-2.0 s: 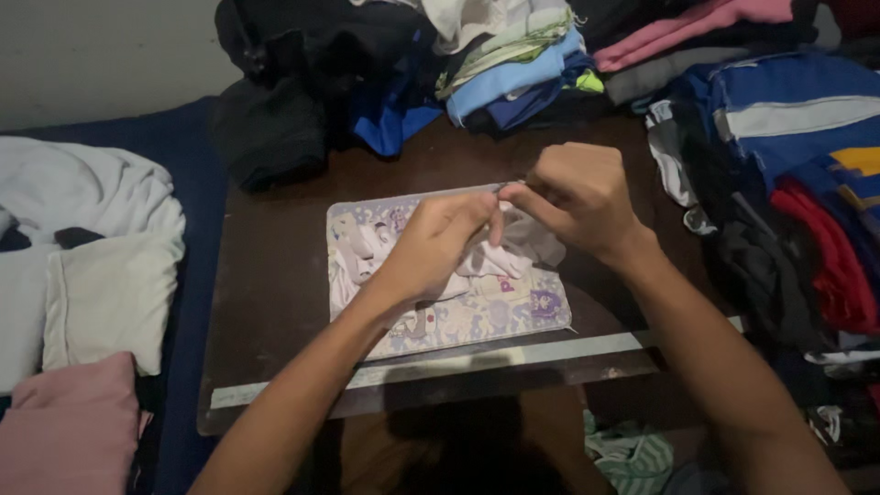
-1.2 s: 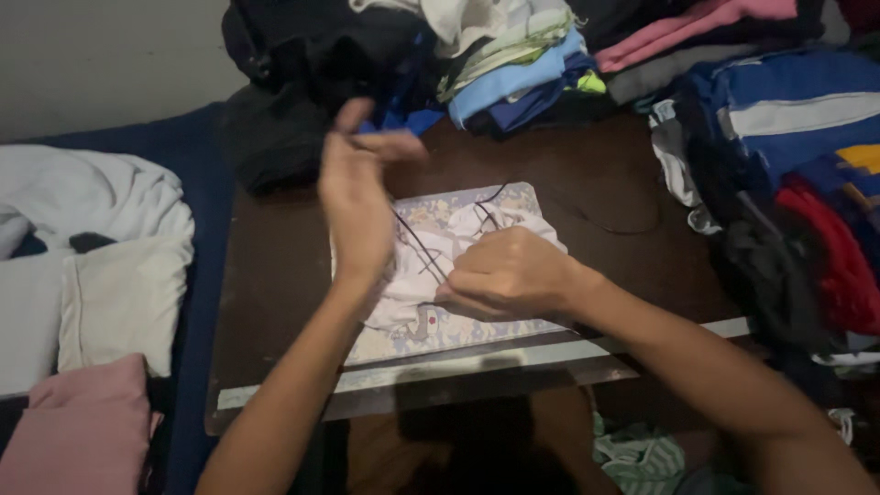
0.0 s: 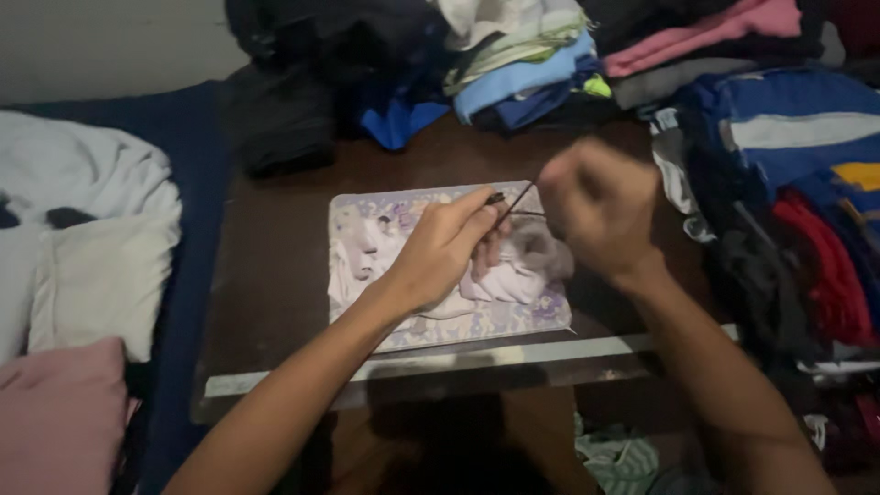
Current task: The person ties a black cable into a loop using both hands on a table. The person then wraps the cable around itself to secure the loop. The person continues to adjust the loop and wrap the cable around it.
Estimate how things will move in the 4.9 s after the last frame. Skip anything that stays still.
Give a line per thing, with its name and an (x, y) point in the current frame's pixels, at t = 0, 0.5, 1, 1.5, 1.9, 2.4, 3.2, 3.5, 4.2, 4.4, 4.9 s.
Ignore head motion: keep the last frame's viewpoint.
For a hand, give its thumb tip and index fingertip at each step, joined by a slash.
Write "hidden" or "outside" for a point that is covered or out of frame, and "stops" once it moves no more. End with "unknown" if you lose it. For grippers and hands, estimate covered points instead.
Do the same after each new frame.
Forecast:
black cable: (503, 206) (449, 169) (430, 156) (450, 175) (366, 132) (519, 224) (484, 186) (476, 196) (419, 149) (480, 186) (463, 190)
left hand: (493, 209)/(505, 231) (459, 174)/(485, 142) (430, 164)/(441, 146) (469, 181)/(489, 189) (396, 134)/(418, 138) (528, 237)/(540, 238) (471, 197)/(490, 176) (478, 206)/(493, 177) (409, 130)/(427, 101) (474, 194)/(477, 174) (474, 190)/(493, 196)
right hand: (545, 167)/(545, 176) (490, 194)/(490, 186) (462, 248)/(469, 240) (514, 159)/(516, 163) (469, 229)/(472, 223) (554, 161)/(579, 155) (514, 173)/(527, 172) (533, 143)/(537, 160) (459, 230)/(476, 225) (492, 212)/(502, 207) (505, 179)/(508, 179)

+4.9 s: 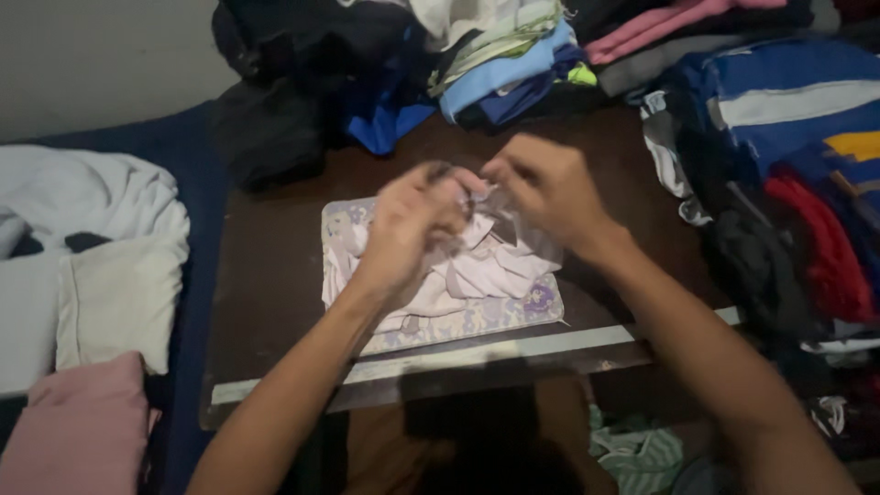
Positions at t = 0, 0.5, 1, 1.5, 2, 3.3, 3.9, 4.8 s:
black cable: (447, 182) (460, 168) (470, 188) (377, 143) (466, 211) (443, 166) (442, 171) (400, 143)
left hand: (455, 181)/(476, 186) (452, 183)/(464, 157) (482, 208)/(497, 193) (382, 144)/(402, 113) (493, 230)/(490, 232) (470, 205)/(485, 124) (459, 191)/(480, 155) (421, 151)/(441, 128)
right hand: (490, 169)/(494, 168) (496, 203)/(498, 197) (595, 64)/(588, 90) (442, 232)/(448, 224) (490, 211)/(511, 192) (477, 193)/(473, 182) (469, 216)/(473, 199) (467, 203)/(455, 177)

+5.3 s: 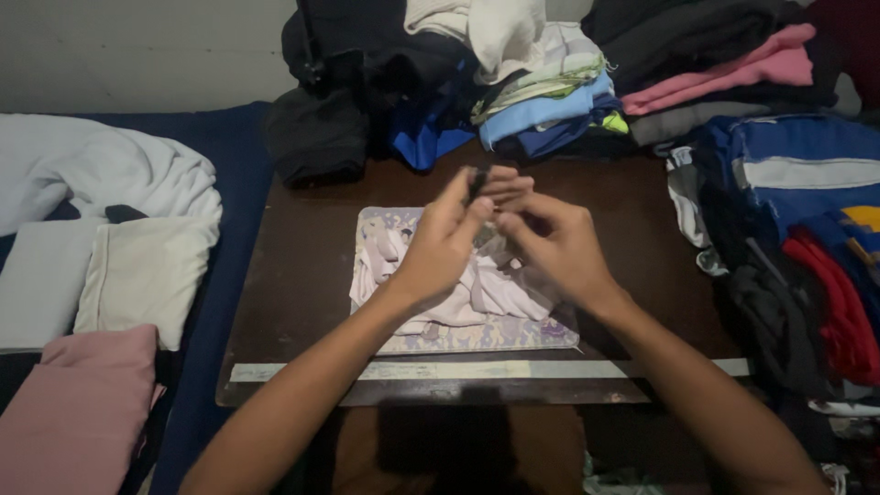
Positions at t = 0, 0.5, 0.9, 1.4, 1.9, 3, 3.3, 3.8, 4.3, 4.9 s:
black cable: (476, 184) (472, 201) (486, 207) (488, 199) (499, 202) (526, 193) (527, 192) (530, 188) (537, 180) (516, 194)
left hand: (487, 194)/(508, 172) (487, 208)/(502, 206) (502, 219)/(523, 208) (510, 213)/(525, 205) (493, 217)/(515, 211) (502, 233)/(513, 191) (501, 235)/(517, 191) (502, 230)/(512, 188) (486, 208)/(501, 201) (504, 222)/(497, 202)
right hand: (505, 223)/(499, 214) (514, 205)/(495, 192) (515, 211)/(502, 205) (515, 208)/(503, 203) (518, 201)/(509, 200) (546, 182)/(537, 193) (542, 185)/(535, 200) (548, 179)/(540, 191) (559, 170)/(547, 182) (530, 192)/(520, 197)

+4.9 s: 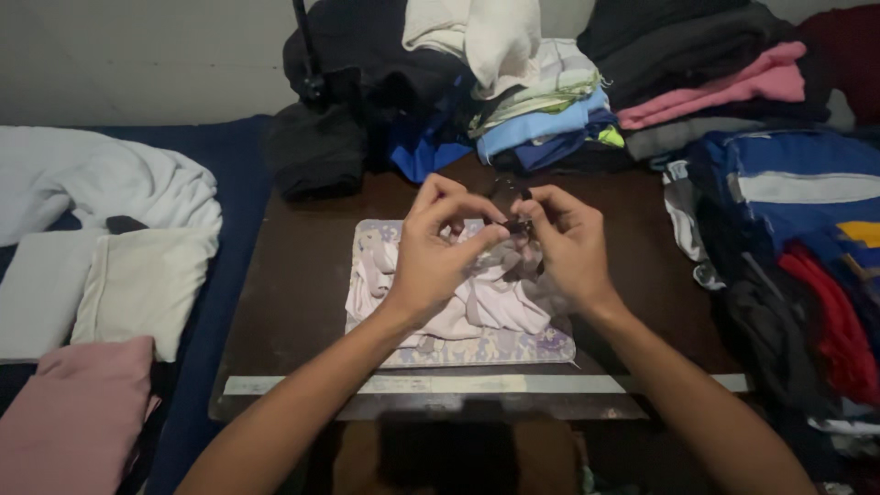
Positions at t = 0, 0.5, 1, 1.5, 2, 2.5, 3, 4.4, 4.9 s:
black cable: (512, 206) (496, 214) (486, 219) (477, 221) (510, 211) (488, 219) (478, 229) (481, 230) (483, 237)
left hand: (500, 234)/(492, 214) (496, 226)/(489, 209) (490, 222)/(480, 218) (485, 223)/(483, 215) (503, 244)/(497, 226) (480, 235)/(487, 165) (478, 210)/(487, 205) (472, 204)/(497, 203) (474, 209)/(486, 206)
right hand: (526, 204)/(516, 209) (520, 207)/(506, 206) (511, 217)/(506, 209) (503, 220)/(502, 204) (531, 207)/(526, 201) (508, 224)/(505, 211) (503, 231)/(498, 221) (539, 195)/(528, 197) (549, 188)/(537, 198)

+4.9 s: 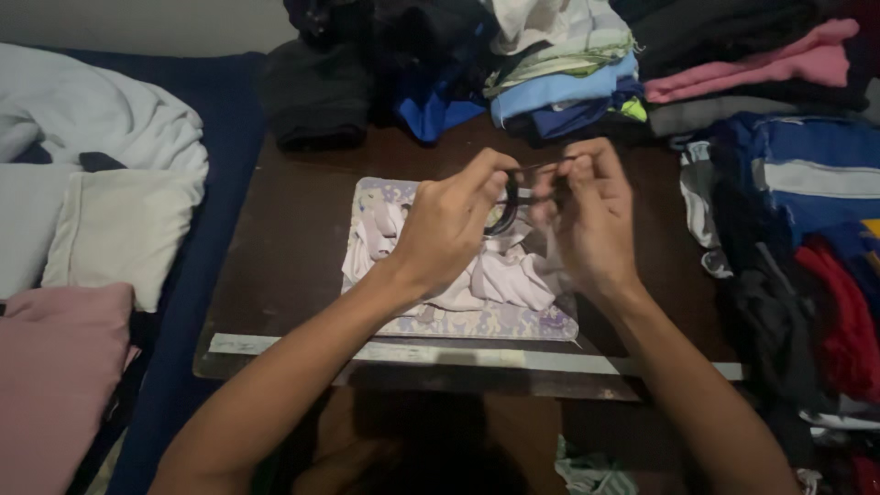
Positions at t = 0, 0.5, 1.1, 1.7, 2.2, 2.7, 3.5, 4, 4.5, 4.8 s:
black cable: (503, 202) (496, 196) (499, 202) (496, 195) (514, 184) (488, 174) (503, 181) (507, 187) (507, 197) (508, 198)
left hand: (499, 170)/(512, 168) (494, 170)/(504, 168) (498, 171)/(508, 169) (492, 168)/(502, 160) (499, 165)/(514, 159) (475, 150)/(489, 135) (489, 161)/(501, 149) (494, 163)/(510, 156) (498, 171)/(511, 165) (499, 173)/(514, 168)
right hand: (580, 154)/(565, 164) (535, 184)/(551, 174) (531, 185)/(542, 176) (512, 217)/(518, 145) (497, 227)/(497, 201) (604, 166)/(598, 153) (636, 136)/(641, 114) (554, 172)/(541, 167) (524, 199)/(522, 187) (519, 209)/(505, 199)

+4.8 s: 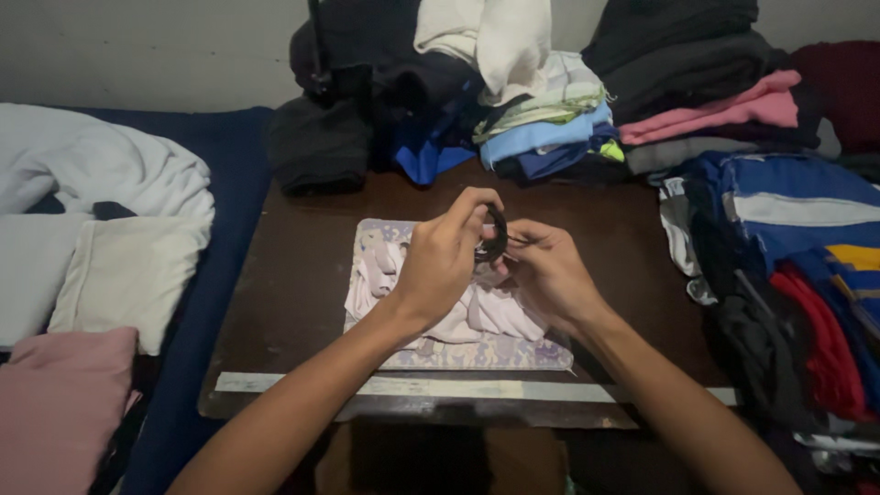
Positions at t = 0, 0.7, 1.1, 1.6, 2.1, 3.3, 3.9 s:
black cable: (494, 234) (500, 223) (493, 219) (465, 216) (450, 200) (513, 194) (504, 202)
left hand: (484, 212)/(497, 207) (487, 215)/(494, 201) (482, 206)/(489, 194) (451, 180)/(463, 181) (427, 172)/(441, 168) (498, 233)/(497, 167) (484, 225)/(501, 171)
right hand: (505, 243)/(492, 234) (495, 261)/(487, 245) (493, 264)/(486, 253) (467, 320)/(456, 297) (493, 264)/(491, 236) (537, 205)/(526, 214) (525, 217)/(519, 213)

